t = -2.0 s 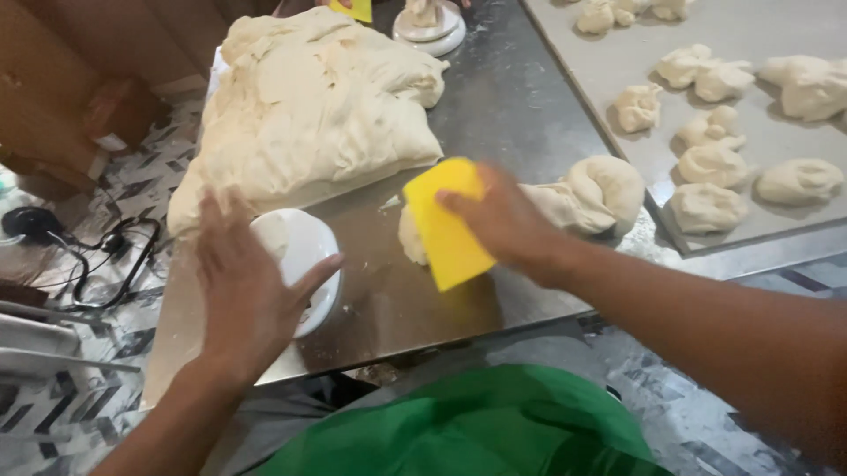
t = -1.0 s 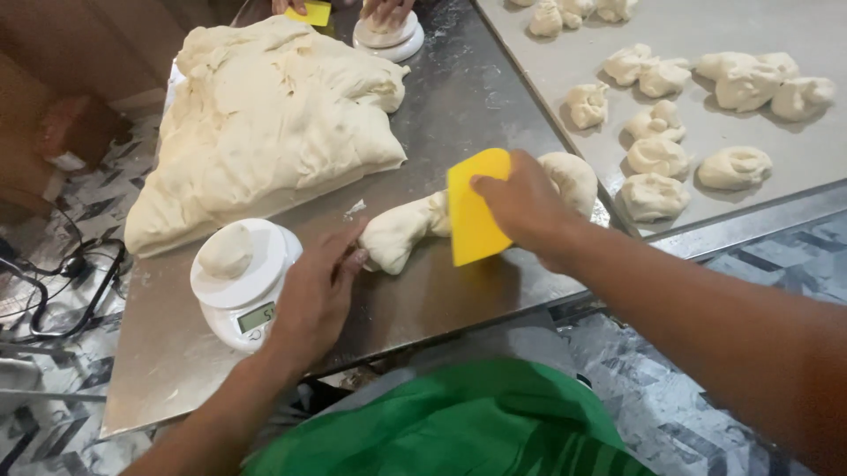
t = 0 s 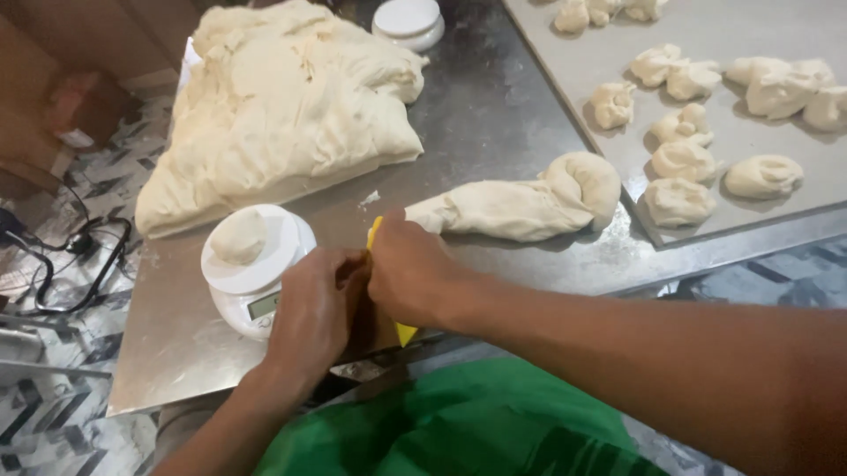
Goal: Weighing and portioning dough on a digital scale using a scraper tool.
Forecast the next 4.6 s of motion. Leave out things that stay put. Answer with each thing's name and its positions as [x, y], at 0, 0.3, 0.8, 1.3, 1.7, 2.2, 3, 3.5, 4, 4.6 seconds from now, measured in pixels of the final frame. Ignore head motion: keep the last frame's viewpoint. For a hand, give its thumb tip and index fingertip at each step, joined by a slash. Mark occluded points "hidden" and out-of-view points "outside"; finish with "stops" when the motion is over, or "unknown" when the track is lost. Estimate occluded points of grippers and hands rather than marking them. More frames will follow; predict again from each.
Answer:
yellow plastic dough scraper: [389, 283] [377, 273] [412, 228] [569, 112] [550, 127] [417, 241] [399, 251] [517, 247] [492, 249] [393, 284]
long twisted dough strip: [516, 209] [516, 209] [516, 209] [516, 209] [519, 211] [520, 213] [530, 200] [530, 200] [523, 192] [531, 214]
small rounded dough piece: [238, 237] [238, 237] [257, 243] [576, 61] [599, 77] stops
left hand: [357, 273]/[358, 257] [334, 268]/[332, 268] [272, 232]/[242, 259] [470, 238]/[426, 186] [425, 250]/[401, 193] [384, 260]/[389, 215] [304, 240]/[260, 217] [455, 252]/[414, 184] [436, 228]/[410, 197] [362, 282]/[360, 261]
right hand: [385, 267]/[398, 235] [369, 250]/[380, 240] [395, 215]/[385, 239] [566, 76]/[575, 88] [528, 96]/[545, 127] [412, 209]/[431, 195] [384, 225]/[403, 207] [516, 208]/[517, 214] [495, 210]/[496, 210] [385, 252]/[404, 235]

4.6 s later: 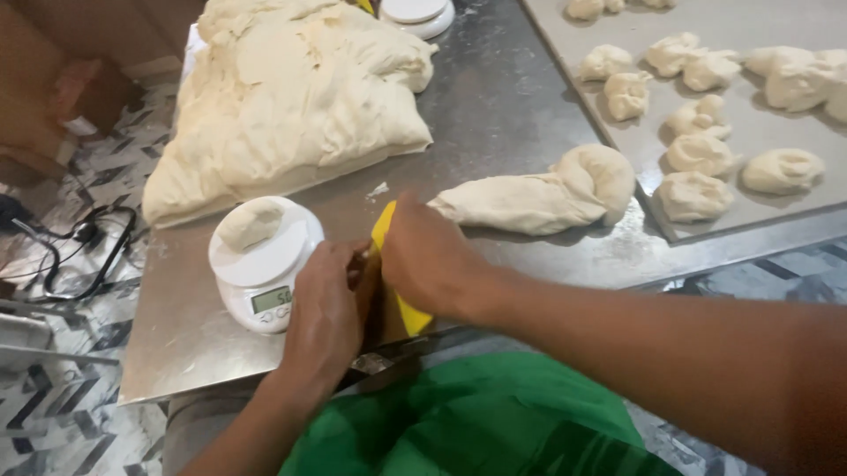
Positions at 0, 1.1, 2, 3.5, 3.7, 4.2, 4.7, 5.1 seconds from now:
yellow plastic dough scraper: [396, 271] [495, 210] [418, 257] [403, 260] [421, 254] [819, 111] [482, 194] [460, 216]
long twisted dough strip: [529, 201] [529, 201] [529, 201] [529, 201] [529, 201] [529, 201] [535, 220] [524, 200]
small elongated dough piece: [250, 223] [250, 223] [250, 223] [276, 185] [398, 170] [760, 119] [785, 128] [785, 128]
left hand: [365, 269]/[363, 248] [447, 247]/[420, 185] [380, 247]/[376, 225] [282, 177]/[258, 187] [367, 150]/[375, 184] [446, 246]/[421, 195] [416, 248]/[403, 217] [396, 268]/[381, 225]
right hand: [388, 238]/[407, 221] [491, 172]/[489, 177] [406, 214]/[427, 197] [379, 208]/[388, 228] [392, 176]/[412, 159] [797, 73]/[780, 110] [468, 157]/[477, 155] [399, 232]/[407, 200]

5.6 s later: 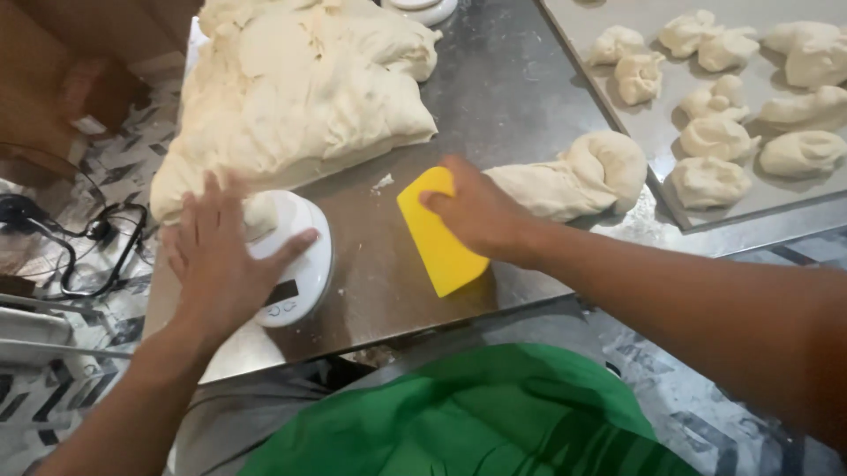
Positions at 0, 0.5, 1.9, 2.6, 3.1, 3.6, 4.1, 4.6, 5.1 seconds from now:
yellow plastic dough scraper: [441, 233] [573, 189] [439, 227] [427, 305] [459, 188] [490, 195] [507, 194] [613, 208] outside
small wedge-shaped dough piece: [258, 216] [258, 216] [226, 215] [243, 222] [258, 229] [258, 229] [257, 230] [540, 140] outside
left hand: [308, 240]/[227, 178] [487, 218]/[477, 163] [273, 212]/[223, 211] [369, 261]/[373, 239] [315, 243]/[271, 200] [416, 215]/[414, 188] [267, 223]/[233, 217] [482, 202]/[460, 159] [476, 213]/[453, 185]
right hand: [422, 198]/[436, 179] [576, 144]/[572, 142] [432, 188]/[447, 176] [386, 237]/[397, 208] [454, 157]/[478, 140] [494, 158]/[514, 148] [493, 155]/[481, 180] [569, 159]/[562, 176] outside

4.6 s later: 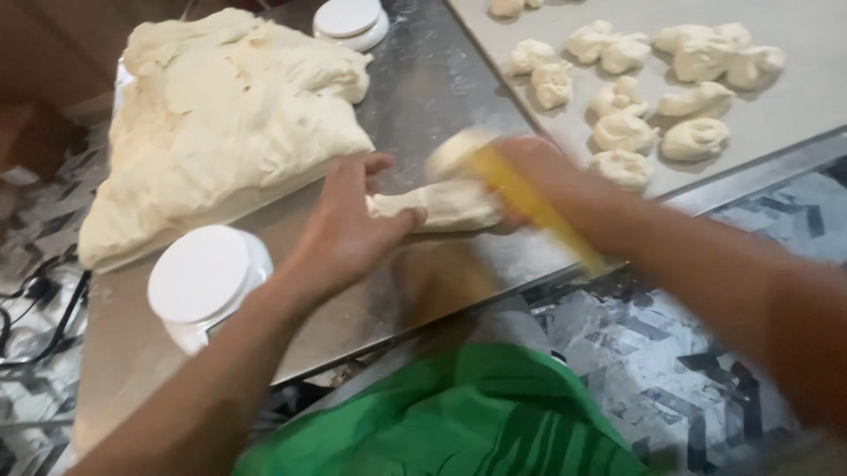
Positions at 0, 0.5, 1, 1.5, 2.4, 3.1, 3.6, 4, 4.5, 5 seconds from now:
yellow plastic dough scraper: [536, 208] [804, 191] [661, 122] [742, 199] [429, 221] [389, 245] [444, 231] [585, 235] [568, 228] [529, 219]
long twisted dough strip: [457, 205] [482, 199] [467, 209] [478, 198] [491, 182] [496, 186] [496, 186] [496, 189] [475, 189] [362, 221]
small wedge-shaped dough piece: [459, 152] [769, 120] [791, 130] [762, 123] stops
small folded dough piece: hidden hidden hidden hidden hidden [354, 259] [282, 259] [219, 259] stops
left hand: [414, 215]/[392, 176] [414, 226]/[390, 201] [395, 246]/[374, 192] [394, 239]/[382, 200] [378, 248]/[367, 202] [365, 258]/[338, 236] [290, 235]/[187, 205] [484, 232]/[429, 156] [448, 199]/[418, 195] [263, 255]/[238, 229]
right hand: [490, 167]/[488, 182] [764, 118]/[817, 104] [707, 43]/[729, 67] [773, 136]/[794, 125] [415, 179]/[434, 158] [369, 216]/[388, 187] [434, 192]/[447, 182] [554, 165]/[599, 150] [538, 174]/[541, 161] [483, 145]/[504, 148]

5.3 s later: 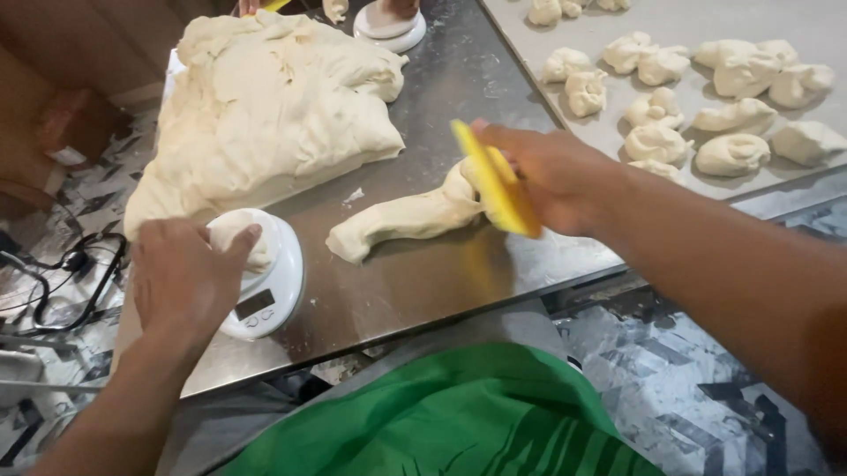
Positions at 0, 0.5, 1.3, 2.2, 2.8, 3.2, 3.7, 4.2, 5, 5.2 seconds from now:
yellow plastic dough scraper: [496, 180] [385, 256] [405, 190] [428, 204] [429, 200] [442, 202] [425, 218] [573, 152] [411, 223] [385, 239]
long twisted dough strip: [423, 213] [423, 213] [423, 213] [423, 213] [423, 213] [423, 213] [423, 213] [423, 213] [366, 216] [442, 183]
small folded dough piece: [241, 246] [330, 283] [204, 252] [204, 252] [204, 252] [204, 252] [222, 262] [580, 90] [595, 122] [595, 122]
left hand: [248, 236]/[208, 247] [339, 279]/[338, 257] [286, 277]/[176, 218] [361, 232]/[350, 213] [374, 213]/[352, 180] [368, 225]/[338, 184] [238, 245]/[220, 256] [410, 185]/[368, 159] [366, 242]/[353, 209] [359, 246]/[352, 208]
right hand: [482, 132]/[478, 160] [362, 224]/[381, 207] [393, 163]/[405, 159] [421, 172]/[432, 174] [426, 166]/[428, 171] [438, 169]/[437, 175] [399, 175]/[397, 200] [571, 115]/[605, 107] [396, 181]/[410, 183] [376, 206]/[385, 186]

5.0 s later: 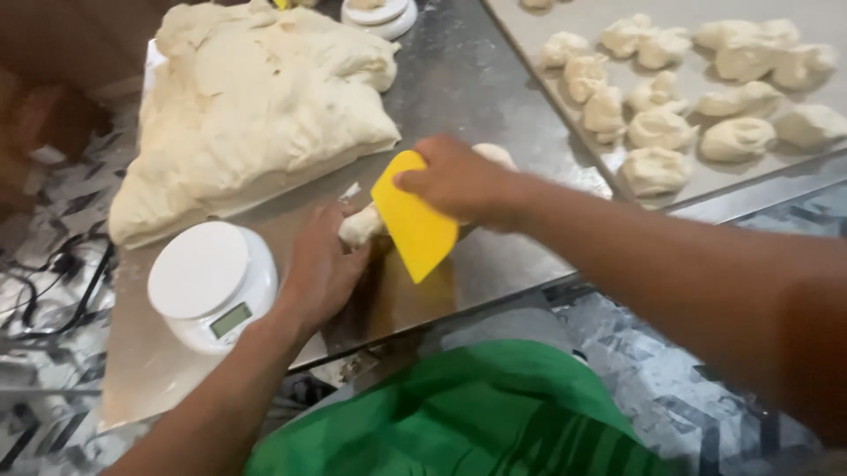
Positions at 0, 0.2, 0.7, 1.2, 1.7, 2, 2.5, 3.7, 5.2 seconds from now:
yellow plastic dough scraper: [414, 218] [388, 235] [370, 228] [479, 197] [472, 207] [414, 232] [392, 260] [421, 253] [411, 233]
long twisted dough strip: [373, 221] [459, 183] [444, 182] [444, 182] [436, 203] [478, 171] [458, 181] [481, 181] [485, 177]
small lumpy dough piece: hidden hidden [291, 241] [197, 243] [197, 243] [197, 243] [197, 243] [371, 188] [636, 57]
left hand: [367, 239]/[352, 204] [361, 244]/[352, 204] [304, 233]/[257, 212] [422, 255]/[382, 185] [423, 233]/[399, 190] [368, 240]/[378, 213] [352, 254]/[348, 239] [343, 170]/[360, 200] [378, 256]/[375, 227]
right hand: [398, 174]/[412, 176] [377, 202]/[386, 179] [352, 199]/[369, 177] [476, 153]/[489, 148] [467, 164]/[479, 160] [403, 190]/[426, 167] [383, 221]/[404, 205] [369, 193]/[385, 200] [395, 199]/[402, 170]

